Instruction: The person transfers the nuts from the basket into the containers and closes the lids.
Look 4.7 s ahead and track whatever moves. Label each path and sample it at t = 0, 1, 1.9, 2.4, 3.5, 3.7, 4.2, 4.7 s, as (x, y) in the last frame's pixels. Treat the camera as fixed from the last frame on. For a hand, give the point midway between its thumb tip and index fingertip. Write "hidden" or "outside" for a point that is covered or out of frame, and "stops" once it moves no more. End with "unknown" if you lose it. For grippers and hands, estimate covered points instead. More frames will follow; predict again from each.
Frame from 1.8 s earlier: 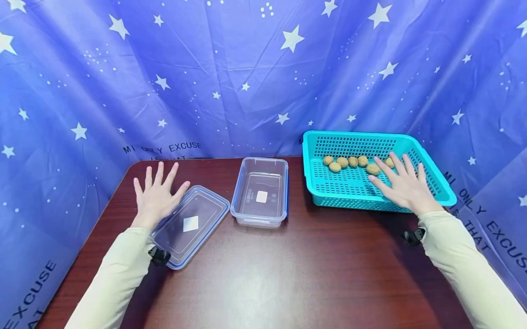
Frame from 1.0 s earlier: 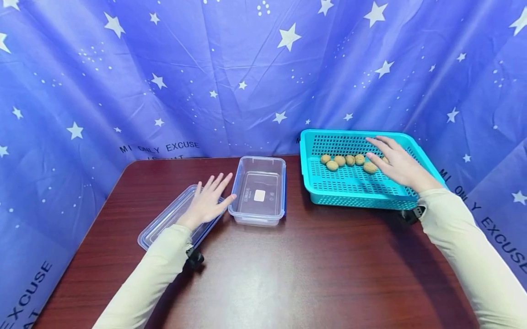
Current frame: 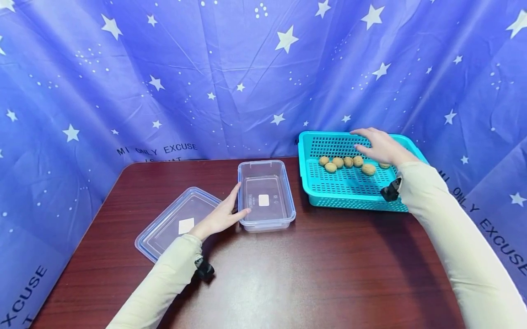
walnut: (330, 167) (330, 167) (328, 169) (332, 171) (330, 157) (321, 159) (303, 160) (285, 171)
right hand: (356, 140) (338, 156) (333, 169) (335, 171) (333, 154) (326, 155) (308, 158) (289, 168)

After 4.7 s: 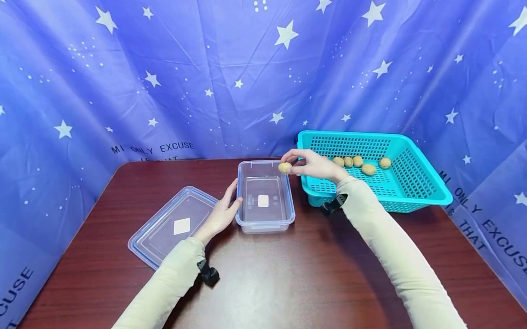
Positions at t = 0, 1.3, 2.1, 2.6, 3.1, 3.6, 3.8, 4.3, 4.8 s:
walnut: (285, 168) (258, 192) (269, 212) stops
right hand: (288, 167) (261, 190) (264, 194) (270, 189) (285, 179) (300, 171) (305, 168) (322, 160) (338, 155)

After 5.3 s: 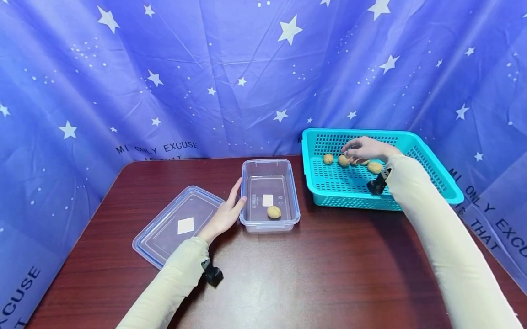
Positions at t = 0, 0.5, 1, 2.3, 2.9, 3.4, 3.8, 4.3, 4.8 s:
walnut: (343, 161) (343, 161) (343, 160) (334, 167) (330, 159) (324, 154) (320, 152) (315, 155) (314, 160)
right hand: (348, 152) (347, 154) (348, 156) (338, 165) (335, 157) (330, 151) (325, 149) (321, 153) (321, 158)

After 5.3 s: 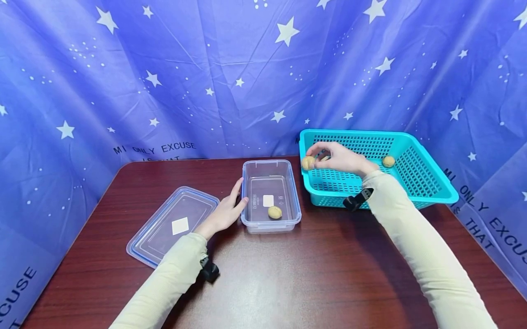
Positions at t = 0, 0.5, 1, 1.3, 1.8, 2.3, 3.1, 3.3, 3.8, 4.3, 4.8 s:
walnut: (308, 164) (301, 168) (293, 173) (287, 179) (276, 189) (267, 197) (258, 207) (257, 221) stops
right hand: (314, 161) (307, 165) (298, 173) (292, 179) (280, 189) (271, 198) (261, 208) (261, 208) (271, 202) (281, 205) (291, 201)

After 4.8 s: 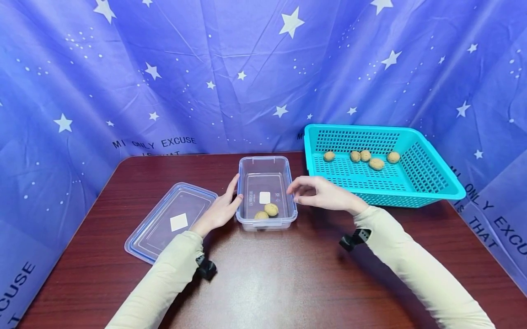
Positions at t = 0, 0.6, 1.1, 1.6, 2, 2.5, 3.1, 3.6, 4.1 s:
right hand: (296, 197) (318, 187) (332, 178) (347, 173) (356, 159) (365, 144) (381, 138) (383, 137) (378, 152)

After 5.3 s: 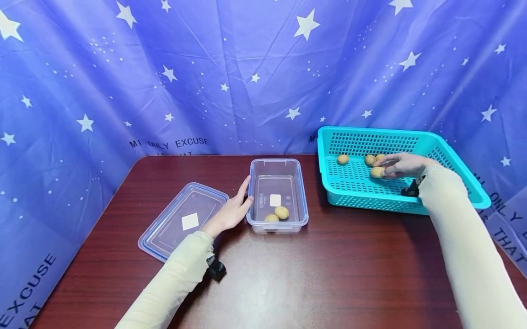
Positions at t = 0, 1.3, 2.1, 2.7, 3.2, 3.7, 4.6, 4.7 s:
walnut: (378, 172) (363, 151) (340, 159) (325, 171) (315, 178) (303, 189) (289, 208) (291, 218)
right hand: (383, 171) (369, 148) (345, 157) (329, 170) (319, 179) (306, 189) (294, 206) (294, 205)

